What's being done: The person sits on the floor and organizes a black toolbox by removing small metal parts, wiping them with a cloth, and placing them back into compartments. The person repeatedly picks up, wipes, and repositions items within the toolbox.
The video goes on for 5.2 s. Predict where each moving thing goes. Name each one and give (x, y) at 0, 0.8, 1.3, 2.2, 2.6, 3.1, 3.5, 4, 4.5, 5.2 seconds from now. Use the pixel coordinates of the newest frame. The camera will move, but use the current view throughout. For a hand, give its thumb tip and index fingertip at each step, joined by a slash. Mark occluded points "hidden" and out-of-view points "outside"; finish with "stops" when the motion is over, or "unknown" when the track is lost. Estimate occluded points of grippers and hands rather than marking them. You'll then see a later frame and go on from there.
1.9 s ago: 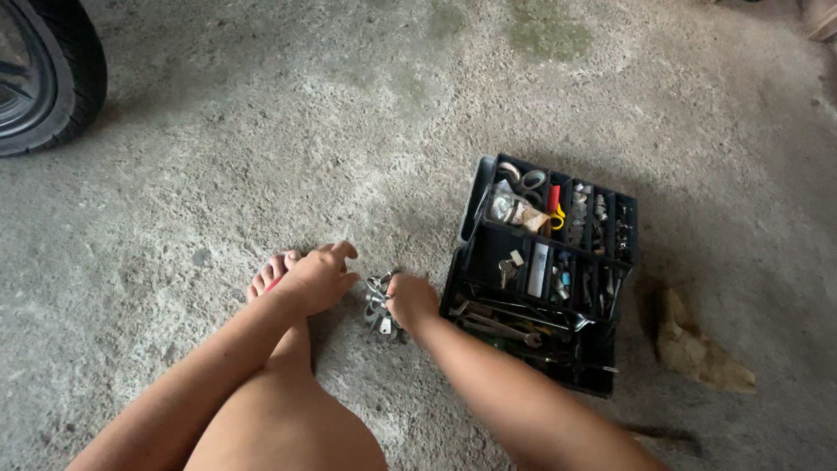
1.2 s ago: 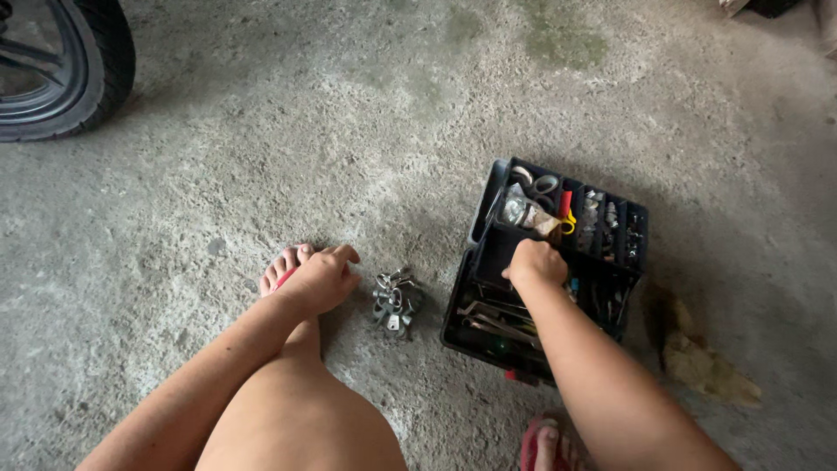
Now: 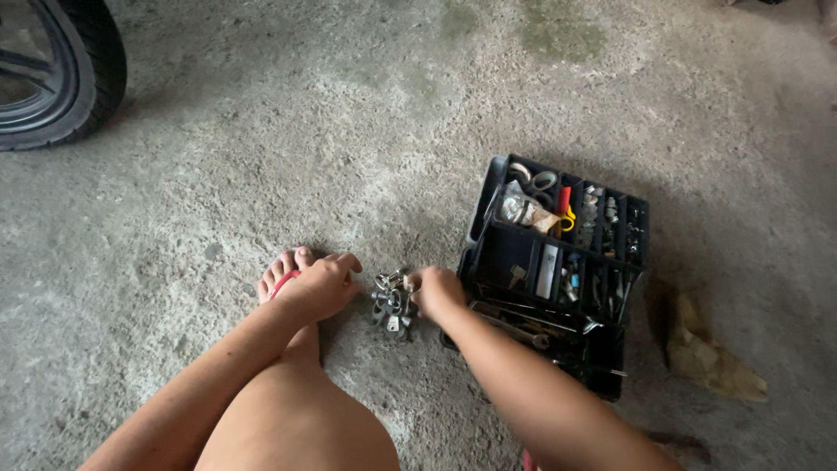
tan cloth rag: (704, 356) (704, 356) (704, 356) (704, 356) (656, 318) (722, 316) (633, 344) (550, 285) (504, 276) (536, 281)
single metal key: (515, 276) (516, 274) (491, 258) hidden hidden hidden hidden hidden hidden hidden
left hand: (358, 287)/(356, 271) (358, 288)/(356, 271) (356, 288)/(356, 272) (359, 281)/(362, 261) (442, 291)/(450, 267) (614, 353)/(614, 309) (626, 344)/(623, 308) (470, 278)/(450, 263) (473, 274)/(459, 258) (475, 274)/(462, 258)
right hand: (420, 293)/(413, 284) (516, 274)/(521, 260) (502, 256)/(504, 249) (625, 211)/(627, 216) (648, 330)/(666, 326) (761, 323)/(750, 315) (615, 313)/(604, 289) (521, 259)/(528, 252) (527, 258)/(514, 238) (590, 276)/(572, 256)

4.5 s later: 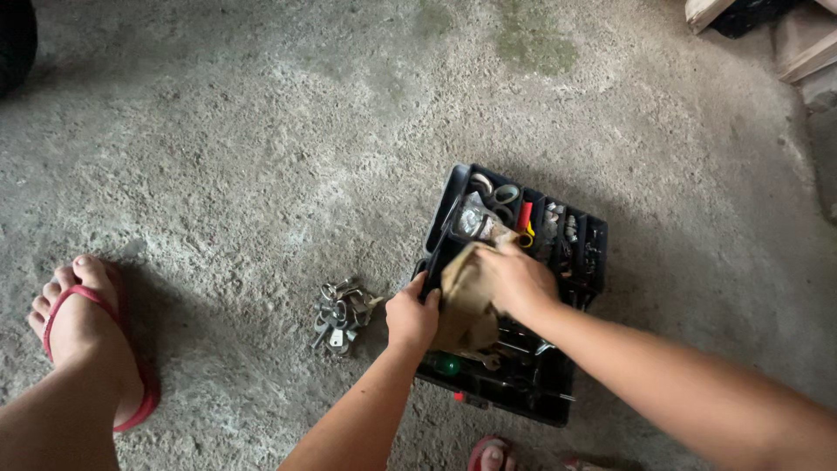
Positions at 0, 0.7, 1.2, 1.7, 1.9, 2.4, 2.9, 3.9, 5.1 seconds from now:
tan cloth rag: (468, 298) (501, 303) (486, 297) (458, 270) (461, 269) (460, 265) (456, 262) (459, 299) (467, 258)
right hand: (492, 278)/(480, 256) (555, 299)/(538, 278) (495, 293)/(490, 265) (452, 302)/(435, 282) (447, 301)/(441, 271) (454, 290)/(443, 260) (452, 272)/(454, 245) (442, 285)/(442, 270) (456, 277)/(460, 268)

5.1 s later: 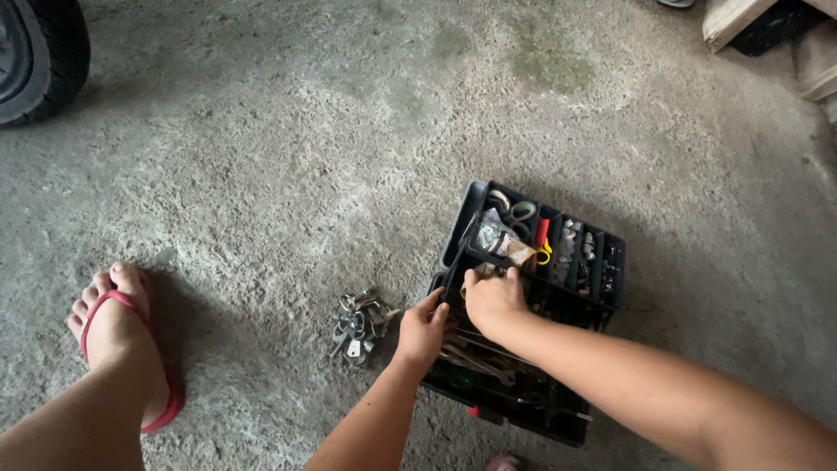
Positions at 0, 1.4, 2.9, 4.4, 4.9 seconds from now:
tan cloth rag: (484, 273) (463, 312) (464, 314) (465, 326) (465, 331)
right hand: (473, 291)/(476, 283) (472, 296)/(471, 265) (470, 296)/(467, 267) (464, 303)/(462, 282) (474, 313)/(459, 287)

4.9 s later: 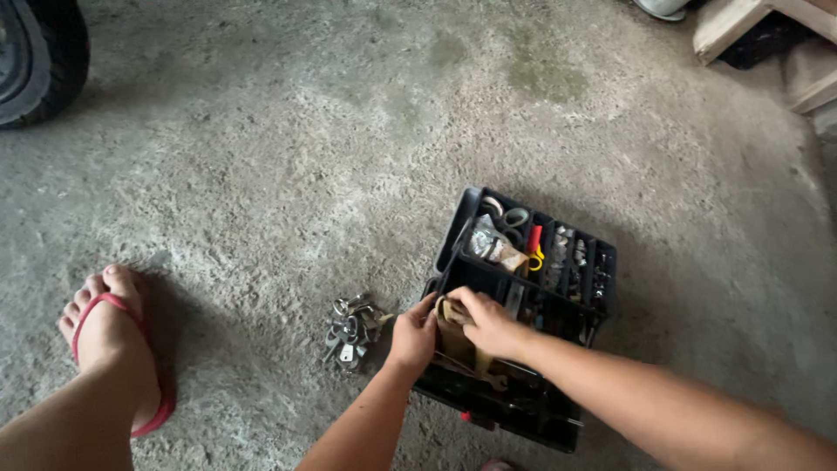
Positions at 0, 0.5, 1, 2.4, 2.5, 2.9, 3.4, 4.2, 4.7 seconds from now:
tan cloth rag: (459, 335) (471, 321) (466, 318) (731, 308) (790, 322) (668, 409) (602, 429) stops
metal carabiner clip: hidden hidden hidden hidden hidden hidden (348, 307) (378, 291) (443, 303)
left hand: (439, 311)/(439, 294) (440, 313)/(438, 296) (438, 311)/(438, 296) (437, 314)/(434, 296) (435, 313)/(433, 298) (377, 298)/(367, 311) (345, 313)/(347, 303) (377, 290)/(379, 294) (440, 298)/(436, 300)
right hand: (469, 318)/(453, 292) (486, 319)/(475, 294) (470, 307)/(471, 287) (667, 277)/(638, 257) (719, 291)/(693, 266) (649, 374)/(645, 362) (632, 310)/(630, 297) (524, 310)/(512, 303) (448, 323)/(447, 328)

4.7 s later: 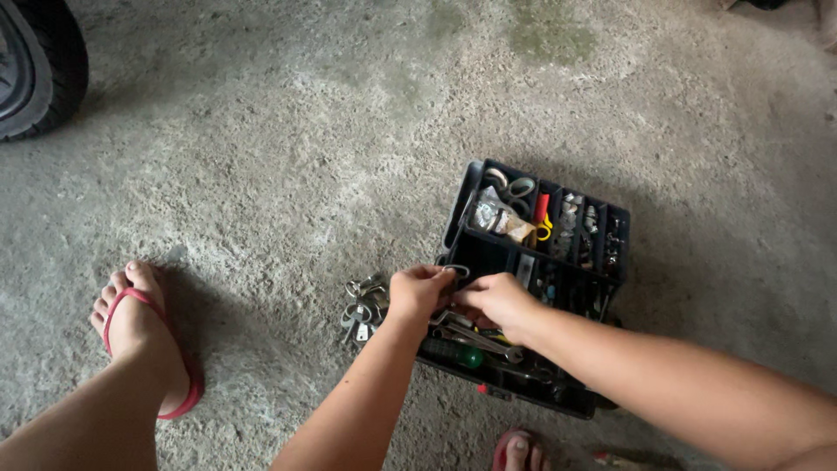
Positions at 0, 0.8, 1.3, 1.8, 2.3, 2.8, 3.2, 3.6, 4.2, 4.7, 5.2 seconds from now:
metal carabiner clip: (454, 275) (475, 252) (474, 246) hidden hidden hidden hidden hidden hidden hidden hidden
silver snap hook keychain: hidden hidden hidden (360, 287) (376, 264) (422, 264) (468, 259) (485, 254) (486, 252) (484, 250) (480, 243)
left hand: (450, 271)/(447, 273) (356, 286)/(350, 283) (363, 292)/(351, 294) (357, 295)/(349, 299) (362, 274)/(364, 278) (405, 259)/(414, 264) (449, 251)/(452, 250) (409, 248)/(410, 242) (355, 282)/(353, 280) (360, 305)/(342, 301) (357, 306)/(348, 301)
right hand: (459, 295)/(459, 299) (475, 244)/(476, 250) (480, 245)/(476, 247) (448, 267)/(443, 265) (411, 268)/(405, 259) (433, 278)/(431, 268) (475, 273)/(473, 273) (493, 262)/(491, 261) (488, 264)/(490, 252) (490, 271)/(501, 251) (490, 264)/(492, 245)

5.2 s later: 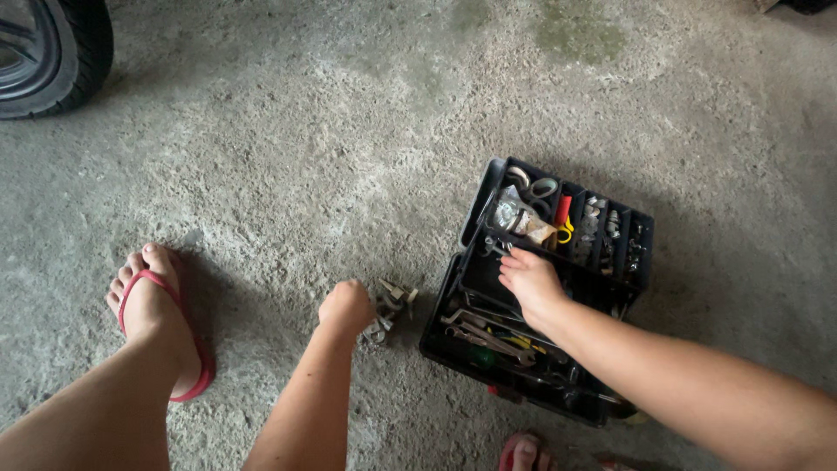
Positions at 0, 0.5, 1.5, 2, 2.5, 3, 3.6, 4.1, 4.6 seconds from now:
bunch of silver keys: hidden hidden hidden hidden hidden (396, 295) (491, 277) (493, 264) (491, 264)
large metal key ring: (371, 307) (418, 300) (503, 275) (497, 283) (498, 284) hidden hidden hidden hidden
left hand: (368, 305)/(359, 299) (393, 299)/(389, 299) (367, 303)/(350, 298) (375, 301)/(344, 299) (366, 307)/(345, 300) (392, 288)/(396, 287) (419, 271)/(408, 259) (367, 302)/(345, 301) (372, 304)/(352, 305)
right hand: (507, 269)/(510, 250) (466, 289)/(459, 275) (506, 271)/(512, 262) (508, 278)/(505, 270) (510, 275)/(506, 271) (464, 299)/(459, 291) (501, 281)/(500, 286) (503, 265)/(502, 269) (506, 271)/(501, 266)

